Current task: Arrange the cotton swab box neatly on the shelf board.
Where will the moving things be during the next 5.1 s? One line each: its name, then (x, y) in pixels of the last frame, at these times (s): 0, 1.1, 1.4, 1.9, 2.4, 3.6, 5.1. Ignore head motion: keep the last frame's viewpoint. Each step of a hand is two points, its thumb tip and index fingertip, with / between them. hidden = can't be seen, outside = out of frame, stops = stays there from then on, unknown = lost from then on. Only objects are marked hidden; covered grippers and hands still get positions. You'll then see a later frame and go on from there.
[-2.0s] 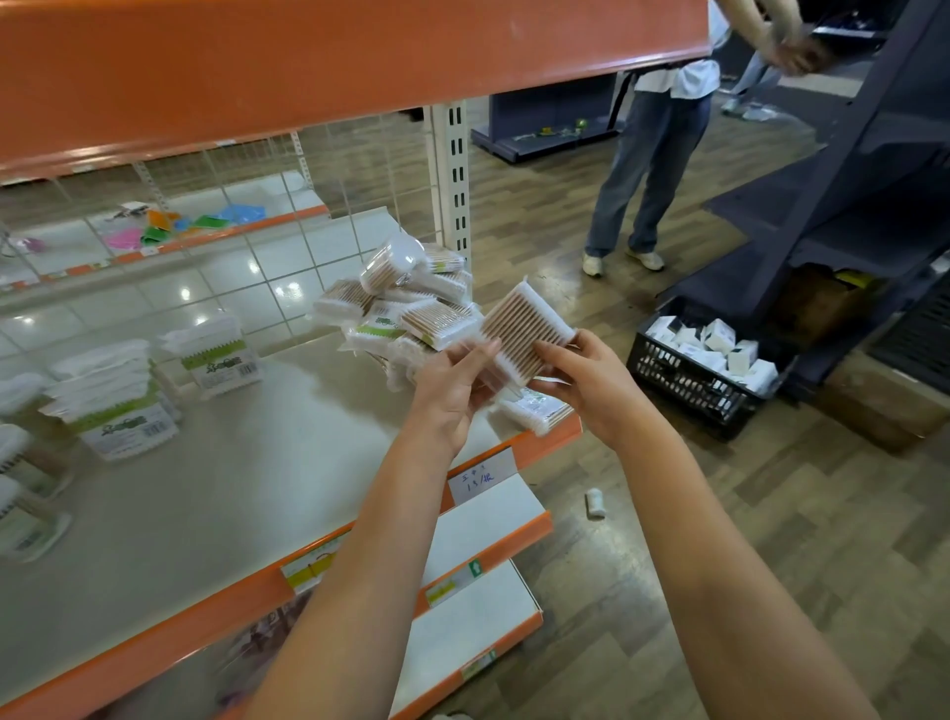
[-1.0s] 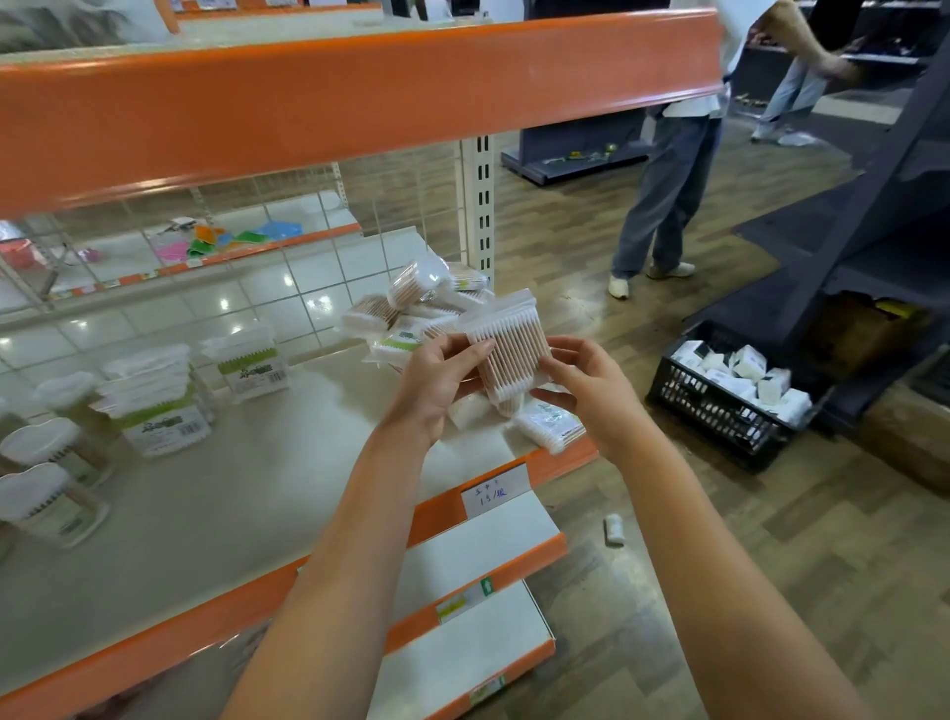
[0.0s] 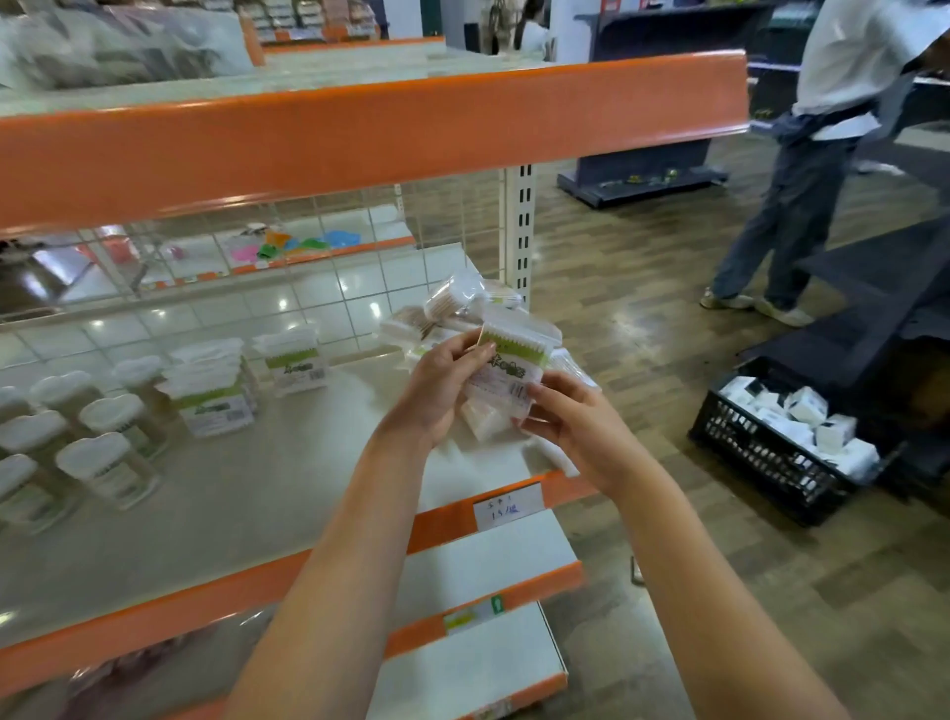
green-label cotton swab bag: (511, 361) (332, 465) (308, 433) (296, 390) (293, 376) stops
green-label cotton swab bag: (483, 352) (483, 352) (483, 352) (483, 352) (483, 352) (462, 337) (506, 336)
left hand: (491, 347)/(505, 334) (317, 456)/(308, 437) (296, 427)/(288, 418) (280, 374)/(279, 358) (275, 359)/(274, 343) (448, 346)/(451, 322) (471, 329)/(474, 324)
right hand: (527, 387)/(513, 378) (362, 465)/(356, 451) (339, 435)/(345, 427) (329, 399)/(337, 395) (324, 383)/(331, 381) (454, 336)/(469, 312) (515, 353)/(509, 331)

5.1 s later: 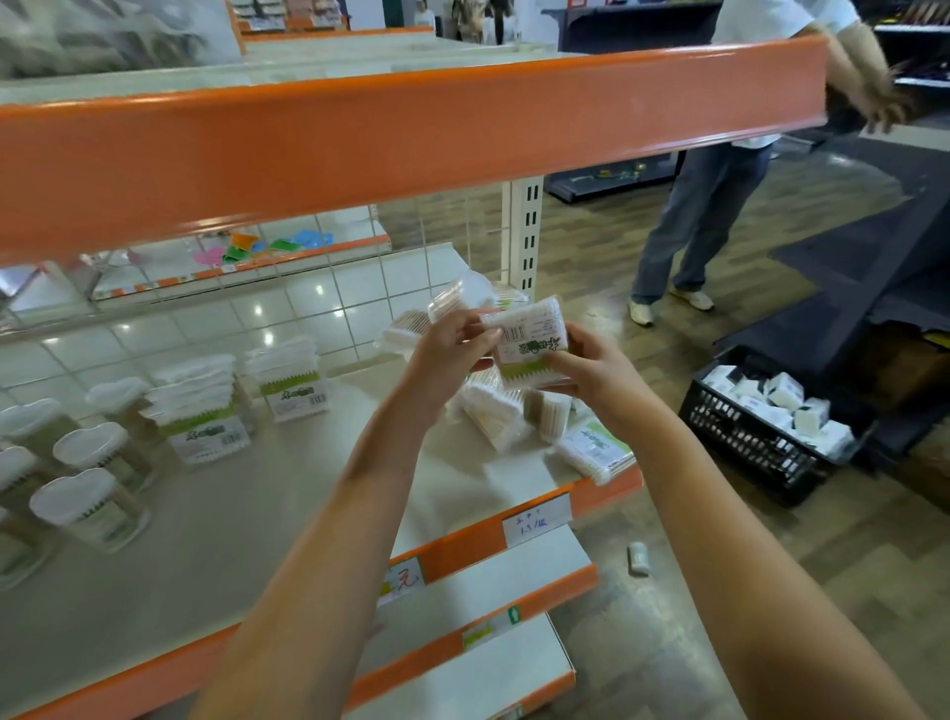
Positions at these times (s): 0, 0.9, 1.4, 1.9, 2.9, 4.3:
green-label cotton swab bag: (527, 341) (544, 373) (536, 417) (500, 399) (339, 459) (306, 402)
left hand: (492, 336)/(493, 331) (503, 394)/(508, 387) (527, 397)/(534, 380) (482, 399)/(476, 390) (318, 452)/(311, 441) (286, 377)/(281, 344)
right hand: (540, 359)/(530, 337) (571, 370)/(567, 363) (546, 390)/(536, 376) (525, 421)/(516, 409) (365, 464)/(367, 455) (320, 412)/(334, 389)

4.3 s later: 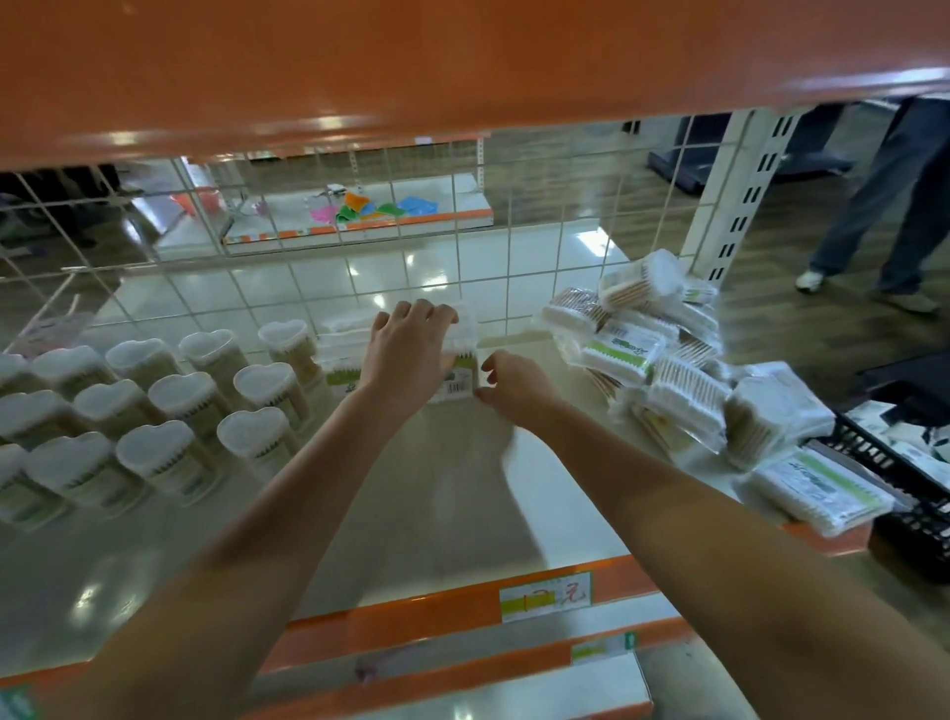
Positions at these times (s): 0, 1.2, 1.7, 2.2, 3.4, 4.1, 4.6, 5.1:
heart-shaped clear cotton swab box: (643, 282) (656, 277) (654, 272) (639, 322) (523, 488) (540, 489) (546, 486) (472, 514)
left hand: (452, 343)/(450, 307) (646, 305)/(641, 259) (662, 296)/(646, 245) (643, 307)/(646, 309) (497, 467)/(519, 452) (492, 428)/(527, 419) (557, 425)/(534, 419) (507, 509)/(456, 456)
right hand: (473, 385)/(485, 363) (690, 341)/(683, 325) (712, 339)/(704, 328) (704, 363)/(693, 345) (553, 509)/(542, 478) (559, 506)/(522, 525) (546, 537)/(538, 501) (518, 561)/(506, 504)

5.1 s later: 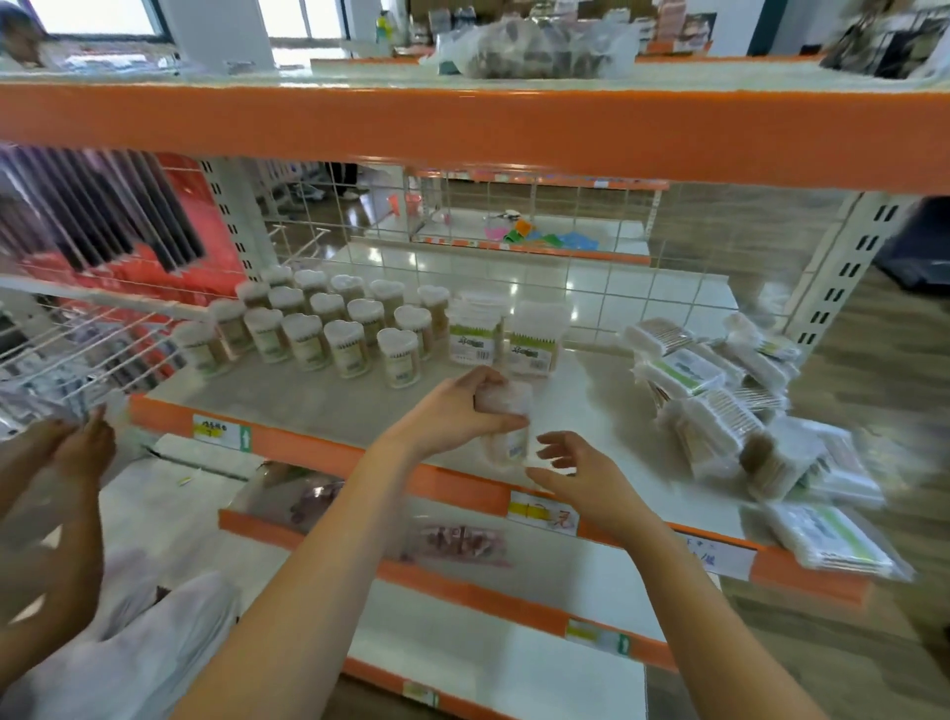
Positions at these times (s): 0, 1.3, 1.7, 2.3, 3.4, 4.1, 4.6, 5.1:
heart-shaped clear cotton swab box: (505, 420) (210, 400) (232, 370) (251, 368) (241, 359) (236, 357) (229, 360) (229, 360)
left hand: (526, 420)/(508, 385) (227, 396)/(225, 358) (245, 373)/(246, 338) (258, 376)/(263, 344) (238, 356)/(253, 331) (228, 353)/(245, 327) (232, 329)/(255, 307) (331, 349)/(358, 327)
right hand: (525, 465)/(534, 435) (281, 436)/(299, 406) (280, 401)/(293, 378) (273, 390)/(296, 369) (230, 380)/(270, 369) (229, 377)/(273, 366) (273, 386)/(308, 366) (378, 377)/(419, 364)

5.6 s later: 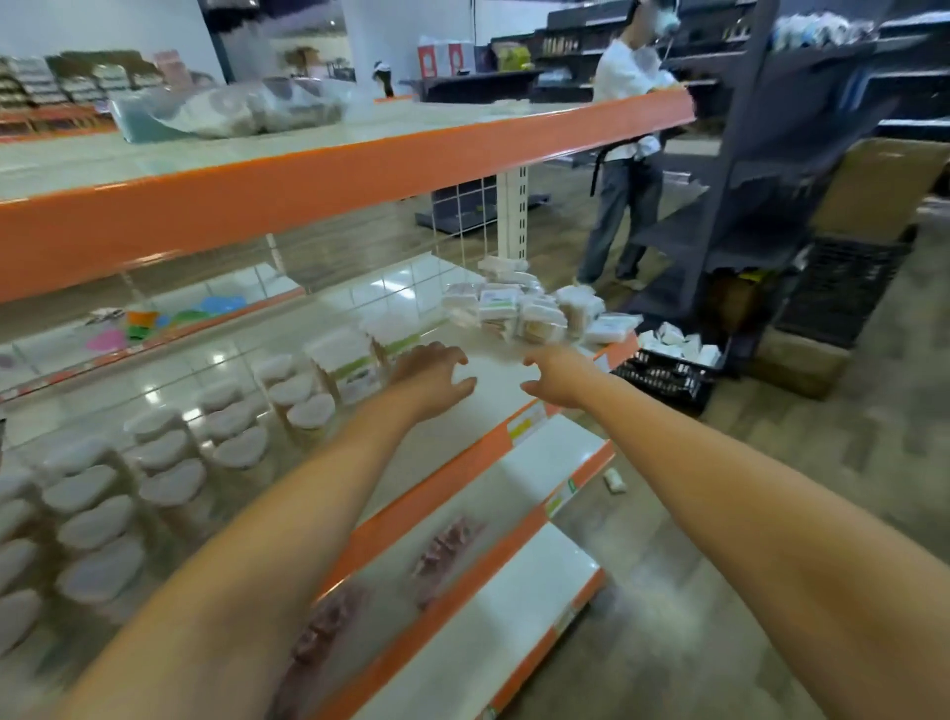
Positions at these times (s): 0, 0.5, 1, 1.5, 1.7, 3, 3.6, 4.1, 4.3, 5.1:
green-label cotton swab bag: (612, 328) (612, 328) (612, 328) (619, 320) (621, 310) (589, 268) (511, 325) (451, 372) (441, 371) (416, 348)
left hand: (475, 377)/(462, 357) (583, 362)/(569, 346) (613, 333)/(604, 325) (618, 324)/(612, 319) (621, 311)/(615, 309) (580, 253)/(576, 259) (496, 306)/(484, 302) (438, 361)/(429, 354) (428, 361)/(420, 359) (403, 345)/(396, 330)
right hand: (522, 380)/(526, 354) (619, 367)/(617, 354) (636, 330)/(643, 335) (627, 322)/(623, 330) (625, 305)/(625, 313) (604, 296)/(597, 289) (534, 348)/(522, 334) (473, 381)/(461, 370) (464, 373)/(454, 366) (430, 357)/(435, 360)

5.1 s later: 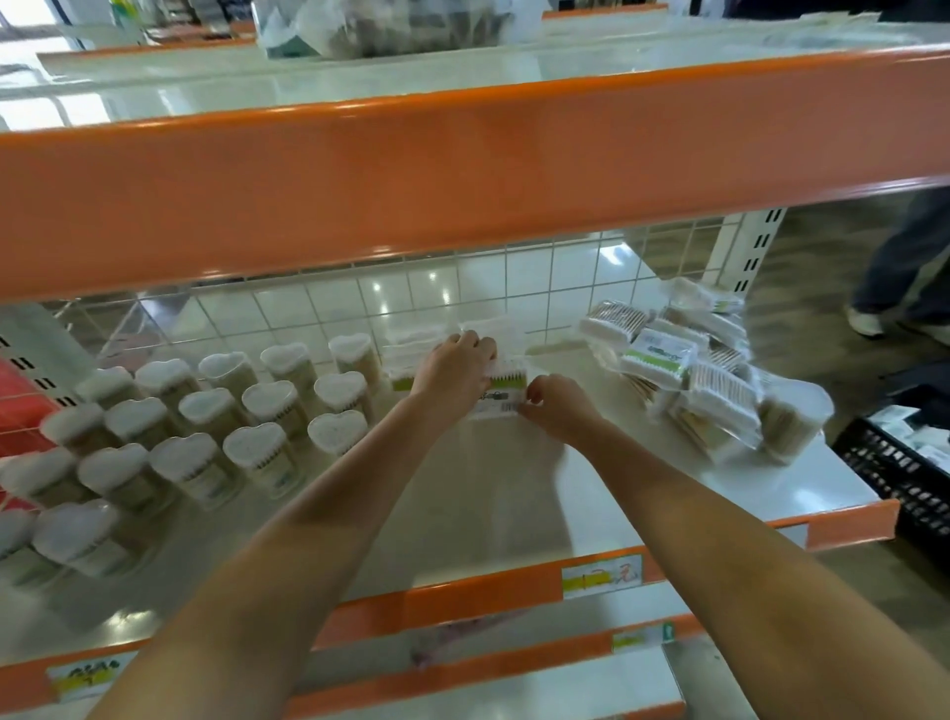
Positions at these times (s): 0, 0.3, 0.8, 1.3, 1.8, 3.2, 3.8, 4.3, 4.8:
green-label cotton swab bag: (723, 395) (723, 395) (723, 395) (712, 396) (721, 399) (681, 362) (567, 412) (449, 438) (422, 407)
left hand: (489, 375)/(491, 350) (499, 371)/(493, 338) (578, 351)/(575, 323) (699, 404)/(704, 364) (691, 401)/(717, 372) (679, 350)/(671, 343) (563, 410)/(557, 384) (437, 423)/(432, 424) (408, 389)/(407, 380)
right hand: (522, 399)/(533, 401) (520, 400)/(531, 391) (602, 370)/(596, 354) (721, 410)/(727, 379) (732, 418)/(736, 386) (708, 372)/(710, 357) (602, 434)/(604, 406) (511, 453)/(510, 424) (478, 441)/(475, 416)

